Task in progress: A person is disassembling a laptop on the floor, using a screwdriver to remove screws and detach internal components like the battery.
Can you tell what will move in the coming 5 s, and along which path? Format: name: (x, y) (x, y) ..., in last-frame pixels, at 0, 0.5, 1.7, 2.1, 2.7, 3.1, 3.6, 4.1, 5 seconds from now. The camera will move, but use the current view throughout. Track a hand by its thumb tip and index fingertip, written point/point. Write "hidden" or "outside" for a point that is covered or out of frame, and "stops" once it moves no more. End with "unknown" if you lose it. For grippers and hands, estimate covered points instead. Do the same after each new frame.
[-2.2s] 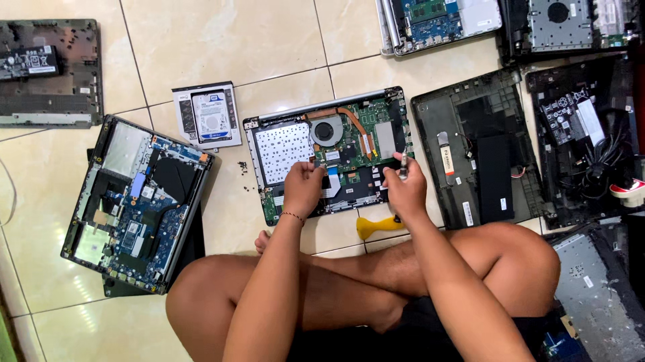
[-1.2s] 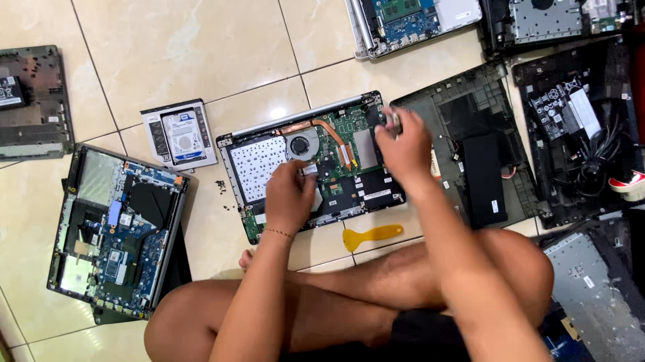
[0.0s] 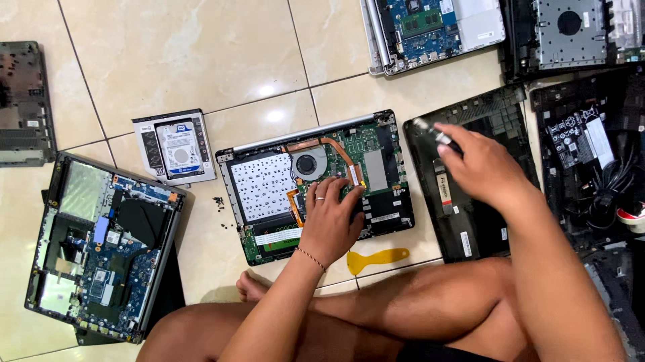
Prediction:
black and white screwdriver: (435, 136) (435, 123) (415, 106) (409, 106) (410, 106) (407, 105) (407, 107) stops
left hand: (360, 215)/(362, 190) (372, 189)/(380, 167) (371, 107)/(365, 115) stops
right hand: (447, 141)/(441, 123) (449, 132)/(454, 120) (416, 106)/(423, 100) (416, 105)/(422, 99) (416, 105)/(422, 99) (414, 106)/(421, 100) (412, 105)/(416, 102) (412, 107)/(417, 101) (409, 110)/(416, 106)

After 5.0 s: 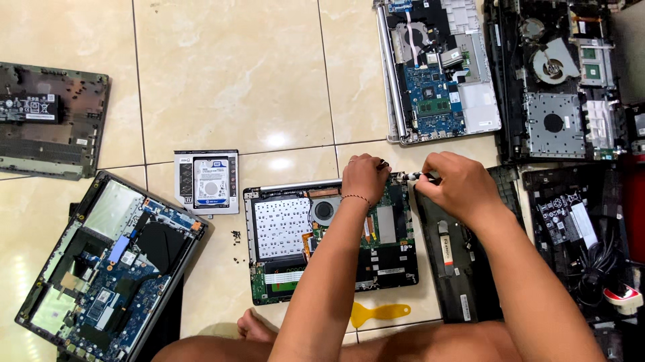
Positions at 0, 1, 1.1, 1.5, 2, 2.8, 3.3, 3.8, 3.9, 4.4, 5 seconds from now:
right hand: (423, 176)/(429, 174) (406, 179)/(426, 179) (415, 177)/(428, 176) (412, 175)/(417, 158) (412, 171)/(407, 162) (422, 173)/(409, 157) (424, 171)/(418, 158) (424, 176)/(419, 159) (428, 185)/(416, 158) (431, 178)/(435, 175) (433, 178)/(439, 175)

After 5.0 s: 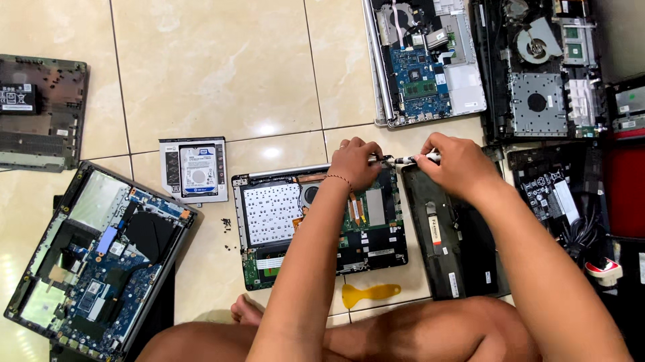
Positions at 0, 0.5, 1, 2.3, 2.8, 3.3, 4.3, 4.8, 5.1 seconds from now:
black and white screwdriver: (415, 159) (443, 181) (462, 245) (337, 296) (344, 296) stops
left hand: (377, 160)/(379, 158) (376, 166)/(378, 161) (420, 239)/(421, 241) (241, 263)/(229, 254) (279, 272)/(248, 243) (264, 259)/(237, 248) (259, 262)/(249, 260) (261, 262)/(237, 248) (276, 259)/(244, 230)
right hand: (421, 161)/(427, 157) (453, 185)/(458, 181) (478, 246)/(479, 249) (356, 310)/(353, 297) (397, 261)/(408, 245) (397, 253)/(409, 249) (403, 259)/(414, 249) (391, 269)/(409, 241) (395, 230)/(406, 210)

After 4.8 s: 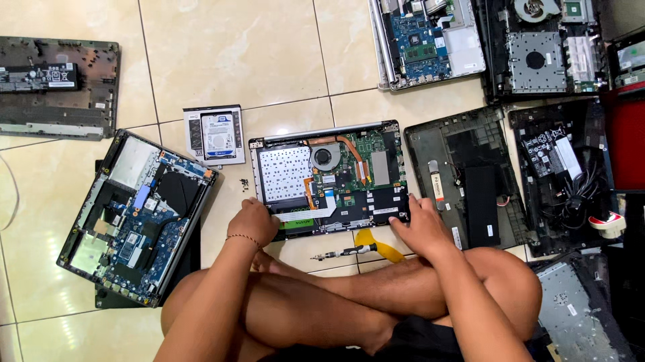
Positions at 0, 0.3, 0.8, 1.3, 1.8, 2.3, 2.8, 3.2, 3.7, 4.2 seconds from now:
left hand: (274, 217)/(253, 206) (286, 207)/(258, 184) (356, 193)/(351, 168) (380, 156)/(383, 139) (393, 151)/(385, 148) (384, 152)/(381, 139) (384, 153)/(388, 150) (386, 155)/(390, 153) (391, 156)/(390, 133) (390, 159)/(393, 140)
right hand: (394, 221)/(411, 197) (397, 185)/(407, 168) (391, 145)/(394, 136) (388, 144)/(392, 139) (390, 143)/(390, 130) (384, 147)/(391, 138) (398, 157)/(399, 153) (394, 159)/(402, 155) stops

